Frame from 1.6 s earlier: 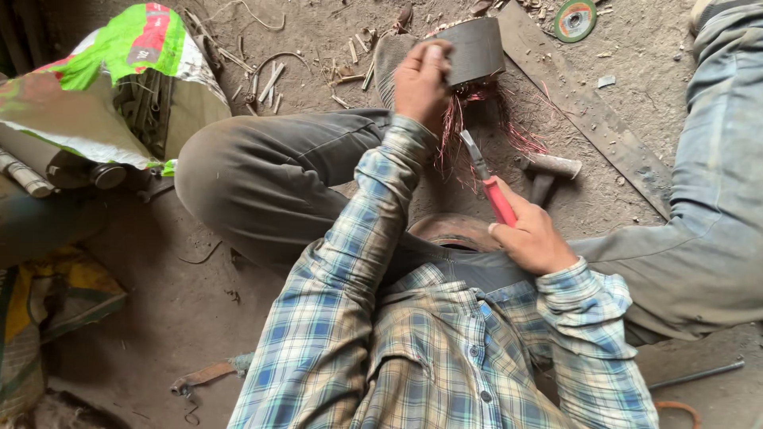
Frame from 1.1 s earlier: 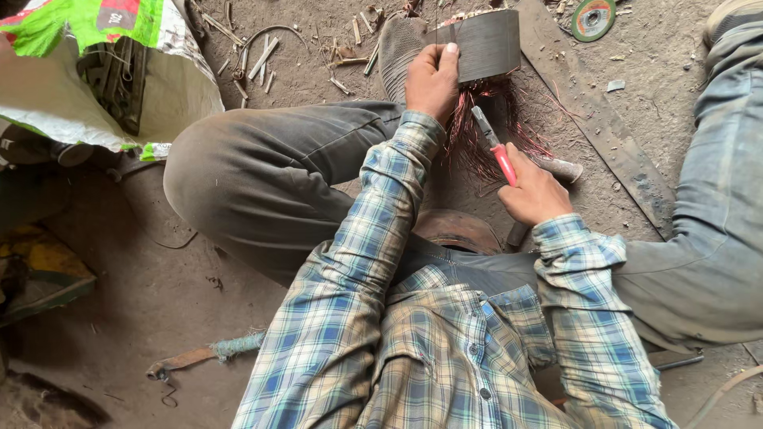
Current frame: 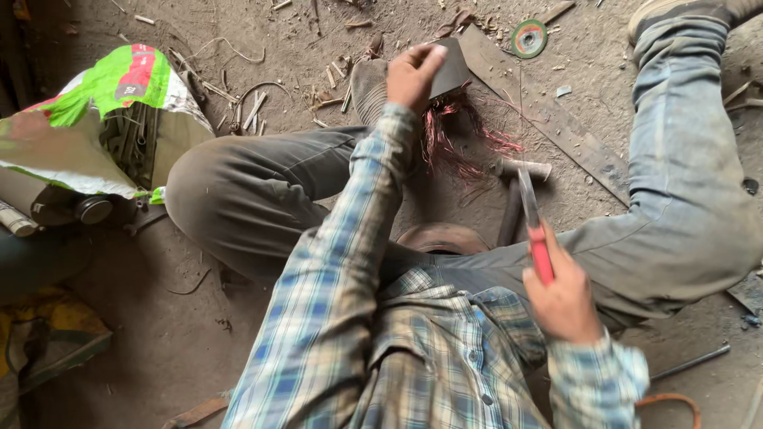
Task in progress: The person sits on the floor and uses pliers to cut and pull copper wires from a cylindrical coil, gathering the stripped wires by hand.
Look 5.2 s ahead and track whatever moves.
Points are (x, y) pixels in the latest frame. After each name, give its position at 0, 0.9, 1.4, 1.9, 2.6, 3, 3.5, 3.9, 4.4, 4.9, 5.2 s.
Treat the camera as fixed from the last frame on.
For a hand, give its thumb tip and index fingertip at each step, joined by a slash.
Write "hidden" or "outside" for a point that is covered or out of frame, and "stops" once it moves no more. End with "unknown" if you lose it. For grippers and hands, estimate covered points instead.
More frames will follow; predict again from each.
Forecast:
red-handled pliers: (536, 235) (462, 141) (461, 141) (485, 198) (470, 166) (467, 143) (456, 137) (457, 161) (518, 202) (473, 145) (464, 140)
bunch of pulled copper wires: hidden hidden hidden (453, 46) hidden hidden hidden (469, 53) (440, 51) (411, 48) (393, 46)
left hand: (444, 42)/(442, 42) (408, 60)/(419, 70) (428, 50)/(427, 60) (446, 55)/(442, 57) (394, 51)/(412, 65) (389, 46)/(403, 58) (392, 40)/(405, 50) (470, 52)/(463, 54) (484, 54)/(475, 52) (383, 39)/(397, 49) (401, 33)/(413, 43)
right hand: (531, 268)/(542, 221) (479, 179)/(476, 132) (459, 151)/(474, 127) (498, 237)/(496, 185) (479, 206)/(478, 157) (486, 179)/(481, 131) (453, 148)/(468, 124) (472, 192)/(473, 146) (522, 239)/(524, 185) (491, 184)/(481, 133) (480, 179)/(475, 127)

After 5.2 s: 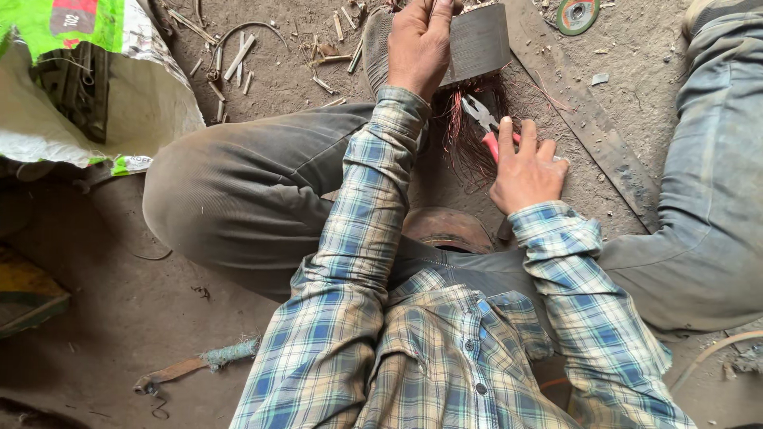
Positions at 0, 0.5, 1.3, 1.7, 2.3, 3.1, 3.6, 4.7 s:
red-handled pliers: (492, 132) (485, 143) (504, 194) (493, 133) (491, 132) (489, 140) (485, 137) (482, 139)
bunch of pulled copper wires: (432, 10) (446, 13) (432, 10) (424, 8) (435, 12) (490, 12) (519, 12) (514, 13)
left hand: outside/(457, 7) (455, 14)/(457, 28) (438, 23)/(455, 49) (436, 5)/(455, 17) (446, 11)/(460, 28) (461, 47)/(453, 54) (504, 20)/(506, 14) (500, 25)/(501, 15)
right hand: (504, 177)/(509, 120) (496, 189)/(502, 135) (509, 240)/(509, 182) (509, 179)/(512, 122) (504, 180)/(508, 122) (498, 182)/(505, 128) (495, 177)/(505, 122) (492, 183)/(497, 132)

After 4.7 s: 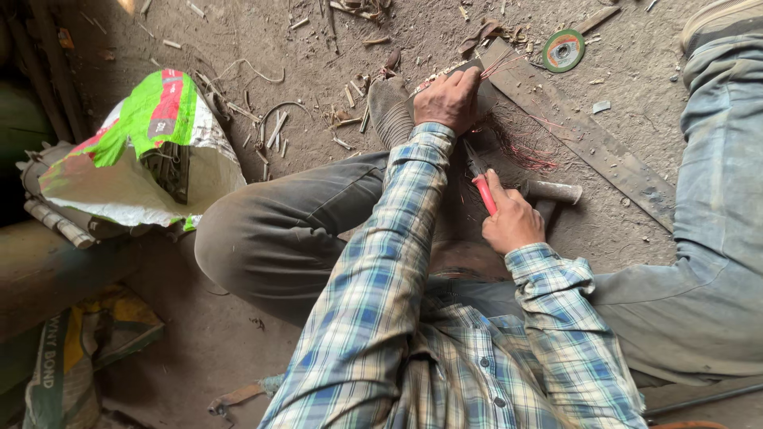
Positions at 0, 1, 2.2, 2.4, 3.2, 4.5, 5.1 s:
red-handled pliers: (479, 179) (504, 174) (493, 173) (495, 170) (491, 173) (520, 238) (499, 176)
cylindrical metal stator with copper windings: (453, 93) (449, 108) stops
bunch of pulled copper wires: (486, 72) (455, 142) (459, 146) (461, 144) (456, 144) (502, 120) (428, 89)
left hand: (476, 82)/(475, 75) (459, 151)/(441, 152) (460, 154)/(458, 159) (461, 153)/(461, 157) (454, 146)/(453, 151) (497, 135)/(506, 141) (424, 86)/(426, 72)
right hand: (493, 219)/(493, 171) (523, 214)/(512, 163) (514, 214)/(497, 167) (515, 210)/(496, 163) (511, 213)/(493, 170) (515, 278)/(518, 237) (506, 217)/(504, 165)

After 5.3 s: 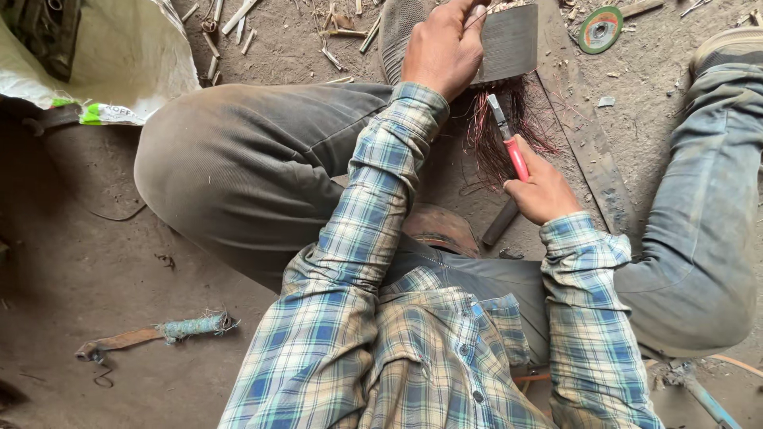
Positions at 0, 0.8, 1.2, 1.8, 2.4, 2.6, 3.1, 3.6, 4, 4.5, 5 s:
red-handled pliers: (509, 141) (495, 146) (492, 170) (557, 290) (532, 226) (526, 214) (541, 171) (508, 136) (509, 134) (507, 134) (514, 142)
cylindrical metal stator with copper windings: (494, 45) (492, 40) (497, 41) (505, 39) (499, 63) (499, 63) (517, 58) (502, 53) (504, 56) (498, 59) (504, 64)
bunch of pulled copper wires: (482, 17) (552, 29) (555, 35) outside (525, 94) (521, 93) (480, 31) (477, 38) (477, 47) (497, 57) (504, 66)
left hand: (480, 10)/(481, 0) (539, 30)/(552, 13) (538, 34)/(549, 21) (546, 30)/(563, 2) (530, 89)/(562, 106) (527, 105)/(547, 115) (479, 47)/(465, 60) (469, 56)/(469, 36) (468, 56)/(471, 32) (488, 63)/(486, 51) (489, 79)/(493, 65)
right hand: (509, 184)/(518, 132) (493, 190)/(503, 143) (489, 214)/(499, 170) (528, 325)/(543, 287) (512, 271)/(520, 226) (502, 257)/(506, 216) (534, 221)/(546, 164) (519, 180)/(523, 126) (524, 178)/(531, 125) (521, 180)/(536, 133) (528, 187)/(531, 139)

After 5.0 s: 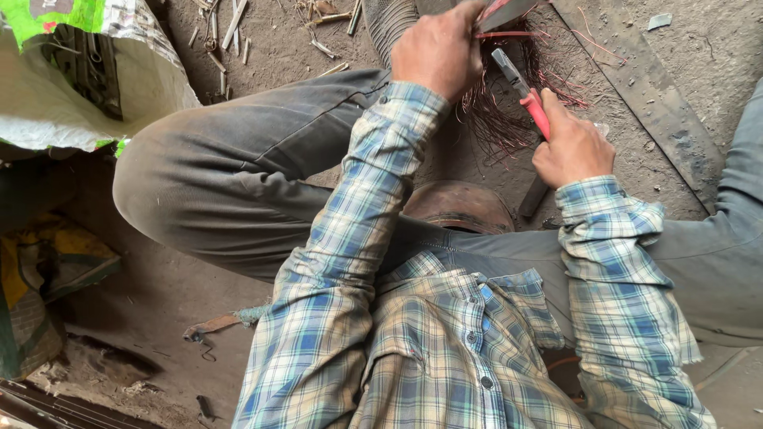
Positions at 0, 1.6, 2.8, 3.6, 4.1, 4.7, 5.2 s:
red-handled pliers: (528, 97) (492, 107) (522, 174) (545, 120) (536, 81) (526, 83) (509, 95)
cylindrical metal stator with copper windings: (491, 10) outside outside outside outside outside outside
bunch of pulled copper wires: (490, 12) outside hidden hidden outside outside outside
left hand: (474, 32)/(477, 14) outside (529, 51)/(556, 59) outside outside outside outside
right hand: (552, 146)/(549, 89) (508, 156)/(513, 126) (516, 220)/(523, 173) (543, 173)/(552, 118) (551, 132)/(551, 65) (544, 129)/(539, 69) (519, 142)/(524, 84)

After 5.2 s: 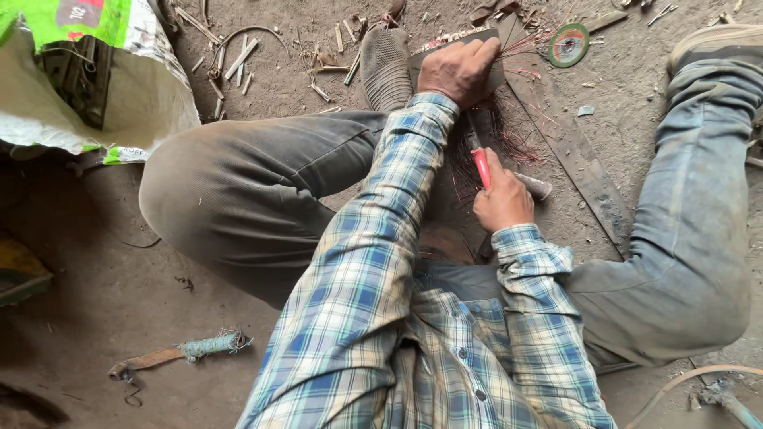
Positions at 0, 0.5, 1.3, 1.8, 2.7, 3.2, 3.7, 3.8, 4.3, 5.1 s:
red-handled pliers: (478, 153) (513, 241) (536, 191) (570, 152) stops
bunch of pulled copper wires: (507, 48) (500, 22) (433, 51) (495, 170) (517, 163) (504, 169) (493, 211) (484, 220) (482, 220) (476, 279)
left hand: (492, 60)/(494, 43) (486, 36)/(491, 27) (443, 54)/(460, 75) (487, 178)/(486, 165) (532, 141)/(534, 125) (502, 141)/(495, 124) (482, 235)/(539, 209) (476, 240)/(529, 221) (473, 209)/(484, 192) (480, 293)/(471, 283)
right hand: (486, 191)/(491, 145) (509, 277)/(514, 244) (536, 231)/(535, 200) (523, 221)/(523, 194) (517, 176)/(507, 157) (516, 191)/(503, 158) (488, 180)/(472, 192) (479, 196)/(469, 210) (492, 218)/(483, 230) (494, 279)/(499, 281)

